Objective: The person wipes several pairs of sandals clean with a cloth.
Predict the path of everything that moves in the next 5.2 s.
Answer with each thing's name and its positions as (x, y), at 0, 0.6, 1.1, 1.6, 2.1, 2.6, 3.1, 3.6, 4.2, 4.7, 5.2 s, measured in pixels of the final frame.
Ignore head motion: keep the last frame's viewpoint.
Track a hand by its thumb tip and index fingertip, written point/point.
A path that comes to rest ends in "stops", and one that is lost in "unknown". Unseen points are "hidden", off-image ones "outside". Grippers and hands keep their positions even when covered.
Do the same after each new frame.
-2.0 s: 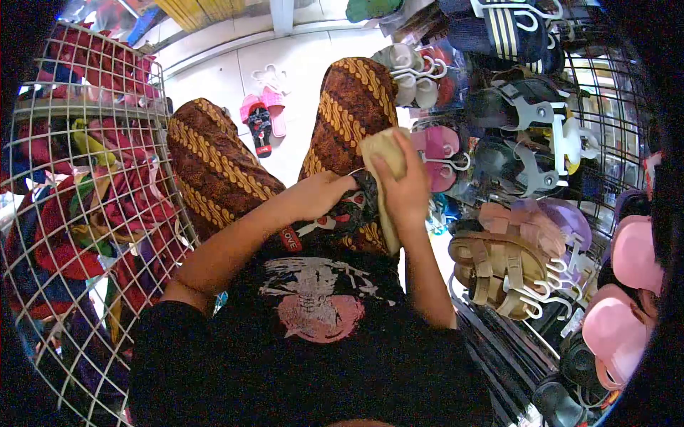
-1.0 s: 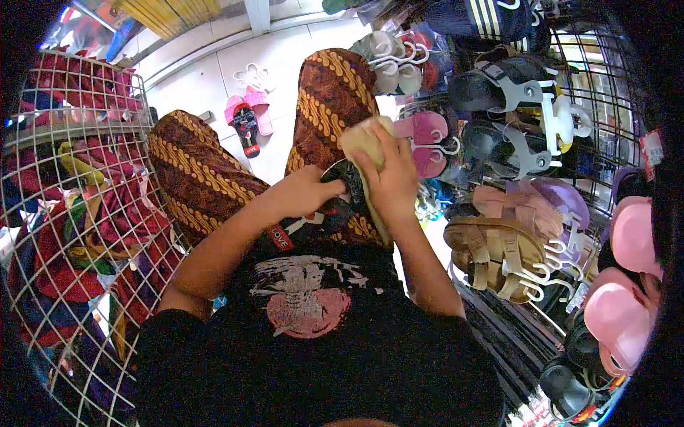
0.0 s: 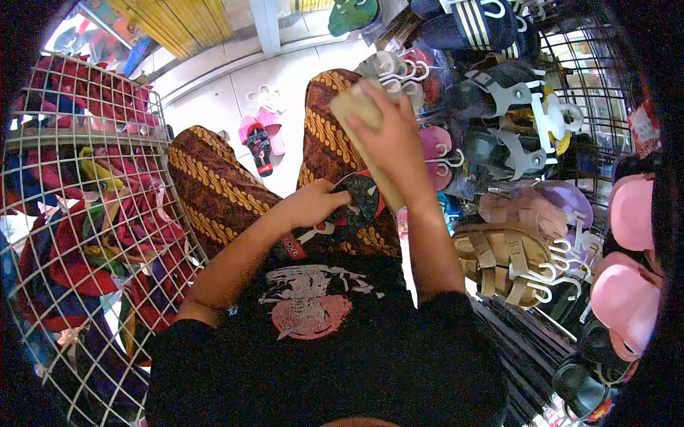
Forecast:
black and red LOVE sandal: (337, 215) (339, 215) (340, 213) (341, 214) (339, 215) (337, 221) (337, 219) (339, 219) (340, 219) (338, 216) (303, 147)
folded pale yellow cloth: (359, 121) (389, 200) (393, 196) (390, 188) (389, 190) (397, 205) (394, 213) (403, 228) (411, 229) (404, 230) (387, 190)
left hand: (348, 198)/(336, 212) (350, 205)/(342, 208) (354, 198)/(346, 212) (359, 202)/(346, 217) (359, 211)/(344, 218) (358, 211)/(341, 215) (356, 204)/(343, 216) (354, 201)/(349, 212) (348, 203)/(339, 215) (348, 198)/(343, 210) (289, 131)/(322, 124)
right hand: (351, 119)/(366, 84) (378, 199)/(387, 168) (384, 197)/(410, 170) (382, 205)/(394, 161) (382, 205)/(390, 161) (396, 215)/(394, 173) (384, 213)/(392, 174) (395, 227)/(405, 190) (401, 228)/(410, 189) (394, 231)/(407, 197) (378, 175)/(405, 162)

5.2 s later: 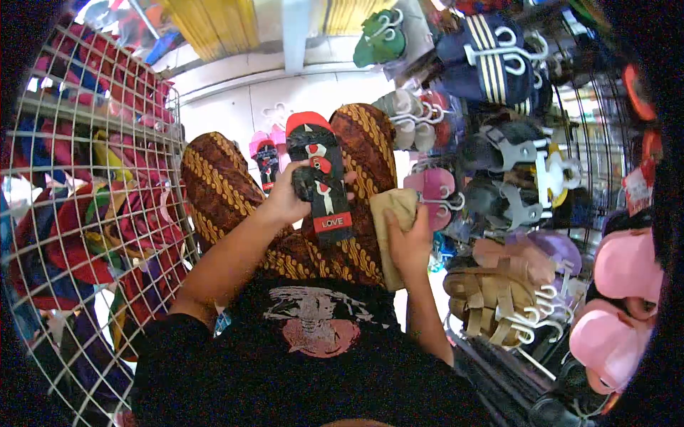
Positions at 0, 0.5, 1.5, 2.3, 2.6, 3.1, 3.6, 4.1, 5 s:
black and red LOVE sandal: (320, 176) (322, 170) (318, 180) (306, 177) (314, 186) (310, 179) (306, 171) (311, 176) (302, 182)
folded pale yellow cloth: (391, 227) (345, 181) (338, 191) (332, 176) (333, 176) (333, 180) (323, 195) (325, 179) (325, 187)
left hand: (309, 159)/(340, 157) (322, 190)/(333, 161) (296, 159)/(335, 161) (286, 141)/(329, 150) (321, 194)/(340, 182) (268, 154)/(328, 161) (278, 139)/(331, 158) (278, 139)/(332, 157) (274, 137)/(323, 154)
right hand: (386, 213)/(411, 202) (358, 194)/(347, 169) (362, 211)/(335, 175) (353, 201)/(346, 163) (354, 200)/(350, 168) (367, 208)/(357, 175) (369, 215)/(349, 183) (363, 210)/(348, 174) (369, 217)/(352, 179)

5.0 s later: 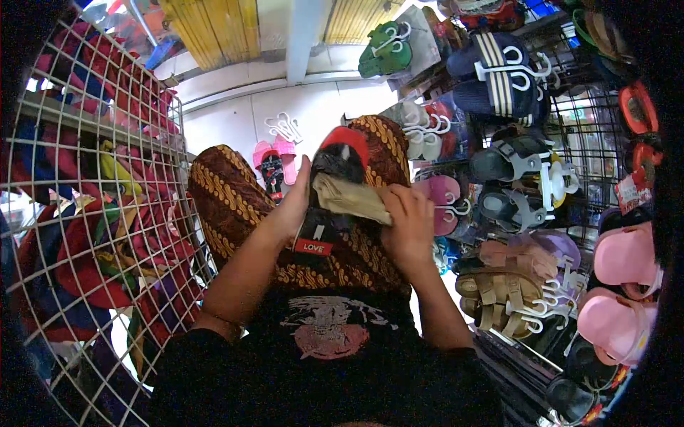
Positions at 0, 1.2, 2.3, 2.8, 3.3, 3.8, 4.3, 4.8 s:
black and red LOVE sandal: (329, 195) (256, 129) (244, 129) (262, 138) (254, 124) (254, 122) (264, 142) (274, 139)
folded pale yellow cloth: (352, 200) (293, 166) (281, 168) (323, 154) (303, 183) (303, 181) (317, 159) (307, 152)
left hand: (302, 151)/(346, 168) (217, 132)/(277, 115) (231, 121)/(264, 122) (221, 125)/(274, 118) (245, 124)/(279, 122) (256, 126)/(279, 124) (238, 120)/(271, 122) (262, 118)/(291, 119)
right hand: (392, 226)/(379, 192) (333, 186)/(309, 156) (307, 185)/(288, 157) (325, 161)/(318, 151) (304, 192)/(295, 179) (303, 190)/(293, 178) (318, 172)/(320, 144) (319, 174)/(317, 144)

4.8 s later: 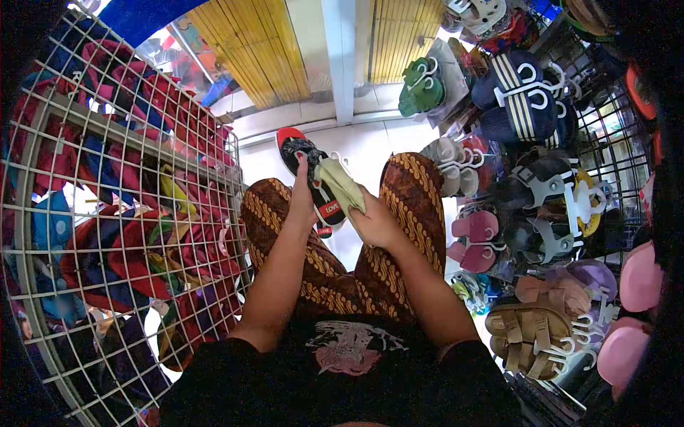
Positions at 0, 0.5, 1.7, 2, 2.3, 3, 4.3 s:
black and red LOVE sandal: (312, 175) (296, 172) (290, 168) (289, 167) (294, 169) (331, 181) (345, 204)
folded pale yellow cloth: (341, 188) (333, 204) (333, 209) (334, 206) (346, 200) (368, 173) (407, 174)
left hand: (300, 157)/(327, 158) (280, 158)/(307, 160) (271, 154)/(291, 154) (277, 157)/(293, 155) (278, 159)/(296, 154) (343, 185)/(343, 171) (339, 196)/(360, 200)
right hand: (351, 208)/(350, 180) (344, 221)/(339, 201) (340, 223)/(336, 207) (343, 218)/(341, 205) (345, 213)/(344, 199) (375, 191)/(383, 172) (413, 188)/(427, 163)

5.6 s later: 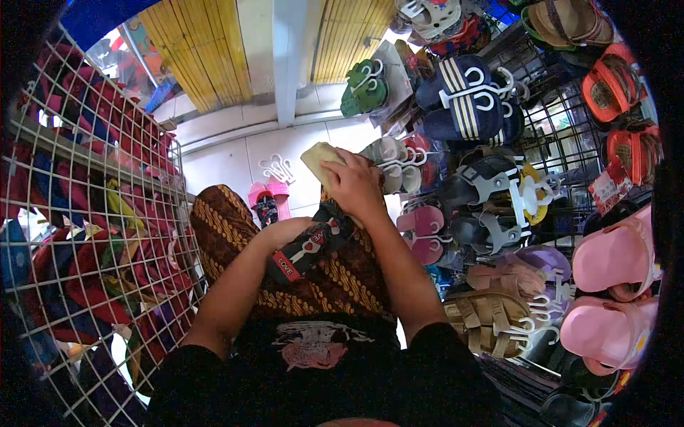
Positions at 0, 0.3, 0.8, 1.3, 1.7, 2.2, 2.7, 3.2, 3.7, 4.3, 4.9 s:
black and red LOVE sandal: (317, 240) (308, 240) (314, 236) (313, 260) (337, 297) (334, 298) (335, 299) (334, 292) (296, 215) (266, 167) (281, 171)
folded pale yellow cloth: (324, 165) (341, 196) (334, 173) (352, 210) (389, 268) (373, 249) (380, 261) (379, 260) (377, 257) (357, 217) (313, 198)
left hand: (327, 232)/(334, 239) (319, 230)/(326, 237) (325, 228)/(331, 236) (329, 248)/(334, 252) (345, 285)/(354, 290) (341, 290)/(356, 290) (352, 288)/(344, 297) (347, 283)/(351, 286) (297, 186)/(313, 202) (253, 155)/(277, 150) (272, 160)/(294, 159)
right hand: (334, 174)/(328, 164) (353, 213)/(344, 200) (342, 187)/(340, 175) (361, 229)/(354, 215) (391, 285)/(389, 266) (379, 265)/(374, 248) (384, 276)/(379, 260) (386, 274)/(379, 259) (384, 267)/(379, 250) (347, 237)/(357, 205) (316, 228)/(310, 202)

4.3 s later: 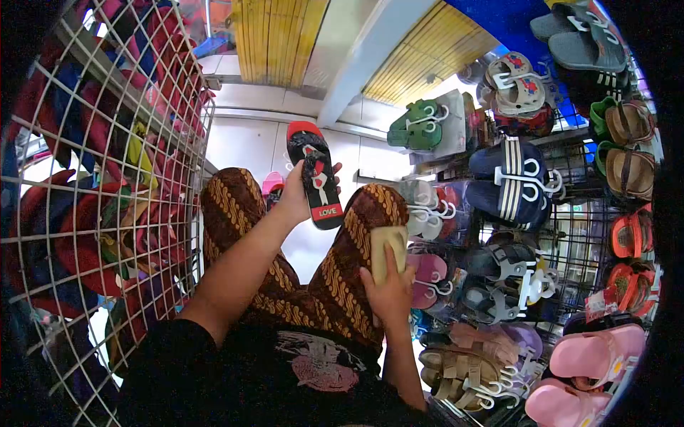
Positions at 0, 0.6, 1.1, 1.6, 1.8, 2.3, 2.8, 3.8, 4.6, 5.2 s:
black and red LOVE sandal: (314, 174) (325, 182) (328, 181) (363, 263) (344, 291) (367, 321) (374, 312) (375, 307) stops
folded pale yellow cloth: (387, 255) (354, 225) (366, 227) (402, 283) (393, 311) (390, 334) (404, 318) (409, 305) (411, 302) (402, 289)
left hand: (305, 157)/(331, 161) (320, 168)/(341, 175) (315, 158)/(348, 162) (370, 250)/(376, 253) (345, 286)/(357, 279) (366, 313)/(364, 298) (370, 308)/(363, 295) (373, 303)/(363, 289) stops
right hand: (371, 270)/(390, 245) (346, 254)/(350, 227) (362, 249)/(374, 219) (406, 271)/(399, 264) (400, 298)/(403, 289) (387, 344)/(404, 325) (398, 323)/(413, 313) (404, 316)/(415, 308) (403, 307)/(422, 303) (397, 290)/(416, 287)

